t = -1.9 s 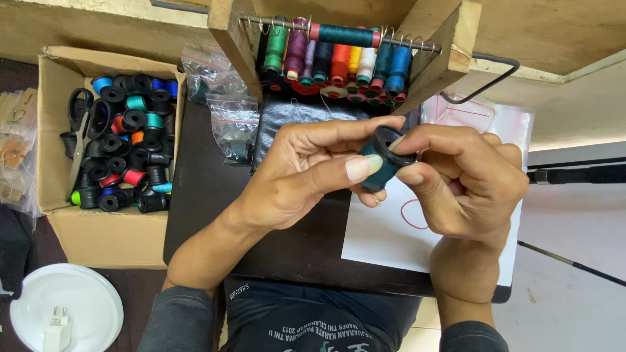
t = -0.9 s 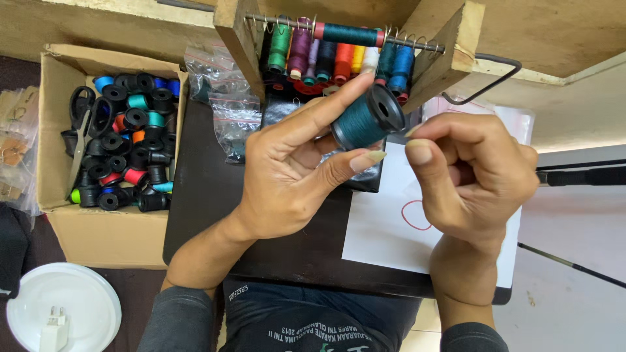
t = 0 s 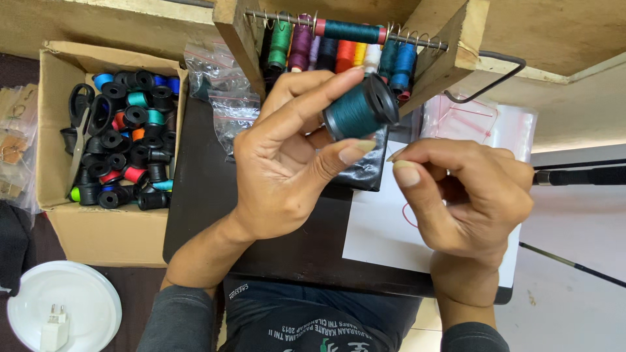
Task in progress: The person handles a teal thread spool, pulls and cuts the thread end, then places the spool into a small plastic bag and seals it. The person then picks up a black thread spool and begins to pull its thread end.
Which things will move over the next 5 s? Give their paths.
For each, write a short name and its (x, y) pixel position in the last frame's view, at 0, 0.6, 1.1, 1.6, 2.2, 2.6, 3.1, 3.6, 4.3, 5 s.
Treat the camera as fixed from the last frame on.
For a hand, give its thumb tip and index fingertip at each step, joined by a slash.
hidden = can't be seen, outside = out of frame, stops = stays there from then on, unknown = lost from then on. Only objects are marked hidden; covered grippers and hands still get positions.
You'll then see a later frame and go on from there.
black spool of teal thread: (360, 109) (354, 104) (365, 123) (365, 195) (372, 158) (379, 126) (371, 129) (361, 126) (357, 115) (362, 128)
left hand: (361, 148)/(350, 78) (348, 139)/(325, 87) (329, 125)/(355, 99) (352, 175)/(388, 158) (368, 168)/(376, 121) (358, 158)/(360, 112) (352, 167)/(347, 114) (342, 147)/(339, 106) (323, 122)/(331, 102) (326, 116)/(345, 124)
right hand: (402, 156)/(404, 162) (397, 155)/(400, 165) (401, 148)/(405, 159) (410, 175)/(427, 184) (410, 161)/(412, 172) (391, 175)/(390, 174) (383, 170)/(383, 171) (385, 158)/(382, 160) (392, 158)/(386, 164) (400, 148)/(397, 162)

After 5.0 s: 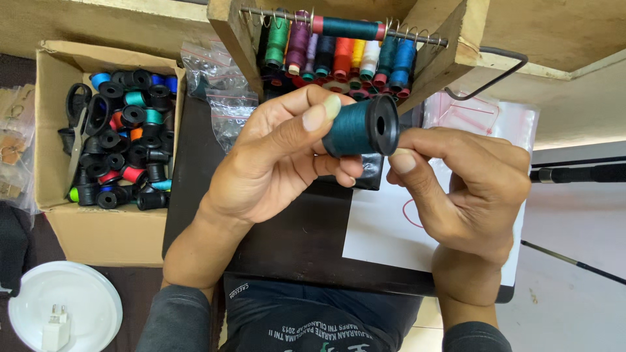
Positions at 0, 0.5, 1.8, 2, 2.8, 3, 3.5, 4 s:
black spool of teal thread: (360, 126) (364, 189) (371, 130) (369, 129) (354, 121) (354, 120) (356, 131) (352, 124)
left hand: (323, 114)/(343, 122) (343, 177)/(371, 144) (355, 169)/(342, 119) (352, 169)/(338, 115) (332, 141)/(328, 108) (329, 140)/(325, 107) (325, 128)/(335, 116) (319, 117)/(336, 110)
right hand: (398, 147)/(396, 161) (407, 150)/(415, 169) (390, 164)/(390, 163) (391, 164)/(391, 164) (383, 156)/(382, 162) (383, 157)/(382, 162) (386, 149)/(389, 154) (385, 154)/(384, 162)

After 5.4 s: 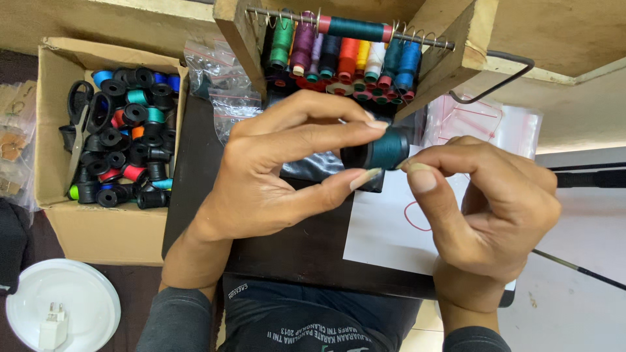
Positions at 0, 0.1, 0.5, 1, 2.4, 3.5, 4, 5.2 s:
black spool of teal thread: (379, 150) (379, 141) (380, 132) (380, 140) (403, 261) (340, 262) (343, 344) (335, 292)
left hand: (365, 173)/(374, 128) (364, 170)/(369, 123) (361, 167)/(363, 121) (359, 177)/(351, 128) (372, 269)/(375, 235) (312, 257)/(332, 251) (326, 332)/(352, 306) (323, 315)/(317, 281)
right hand: (417, 160)/(412, 174) (414, 163)/(410, 176) (398, 168)/(396, 173) (404, 173)/(401, 174) (436, 282)/(423, 291) (404, 293)/(406, 297) (413, 293)/(406, 299) (366, 322)/(363, 309)

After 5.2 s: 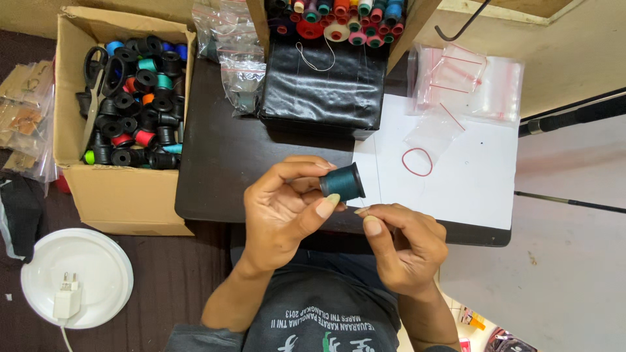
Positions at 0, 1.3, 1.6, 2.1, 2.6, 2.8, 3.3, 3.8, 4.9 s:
black spool of teal thread: (342, 183) (337, 181) (341, 200) (348, 227) (333, 191) (329, 189) (338, 193) (336, 183) (349, 188)
left hand: (332, 203)/(326, 175) (311, 179)/(330, 168) (318, 189)/(347, 176) (339, 227)/(347, 197) (326, 206)/(321, 178) (324, 206)/(317, 180) (326, 206)/(322, 184) (331, 206)/(316, 188) (342, 198)/(342, 175)
right hand: (371, 220)/(367, 215) (388, 207)/(385, 213) (396, 198)/(391, 208) (398, 191)/(398, 202) (358, 219)/(358, 222) (353, 222)/(353, 221) (362, 224)/(358, 214) (362, 202)/(366, 179) (354, 197)/(358, 166)

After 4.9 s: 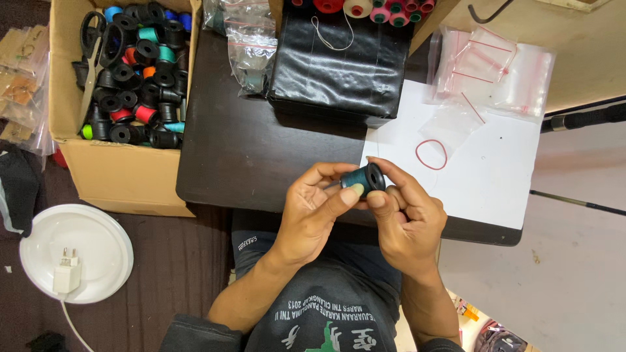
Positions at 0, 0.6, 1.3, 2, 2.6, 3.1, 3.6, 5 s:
black spool of teal thread: (363, 181) (349, 174) (355, 193) (353, 213) (348, 178) (350, 173) (351, 178) (347, 180)
left hand: (355, 191)/(356, 167) (336, 183)/(341, 167) (335, 179)/(361, 181) (347, 218)/(360, 187) (343, 197)/(338, 162) (345, 198)/(334, 164) (346, 198)/(337, 169) (325, 170)/(350, 179)
right hand: (370, 192)/(374, 158) (391, 203)/(393, 187) (393, 207)/(391, 204) (413, 195)/(429, 211) (374, 220)/(371, 218) (373, 213)/(369, 207) (377, 208)/(373, 205) (393, 196)/(388, 193)

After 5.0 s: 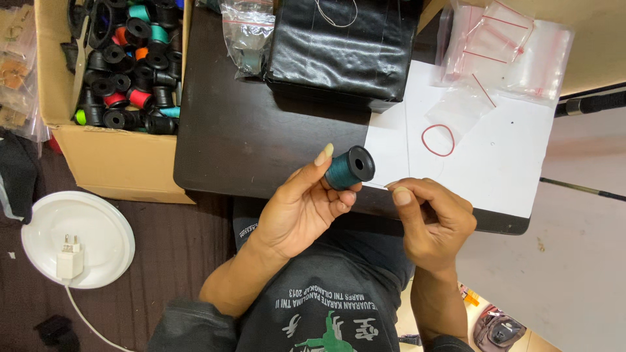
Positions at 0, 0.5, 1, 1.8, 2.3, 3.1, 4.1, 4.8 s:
black spool of teal thread: (348, 168) (351, 171) (352, 175) (347, 175) (351, 189) (356, 201) (359, 183) (362, 184)
left hand: (325, 158)/(352, 167) (329, 157)/(360, 172) (332, 157)/(361, 180) (328, 155)/(353, 181) (330, 165)/(359, 191) (355, 207)/(357, 182) (347, 195)/(348, 171) (340, 171)/(366, 194)
right hand: (398, 185)/(392, 182) (374, 197)/(372, 202) (381, 189)/(375, 193) (387, 192)/(382, 194) (388, 183)/(382, 184) (390, 188)/(388, 194) (391, 210)/(385, 197) (392, 194)/(394, 196)

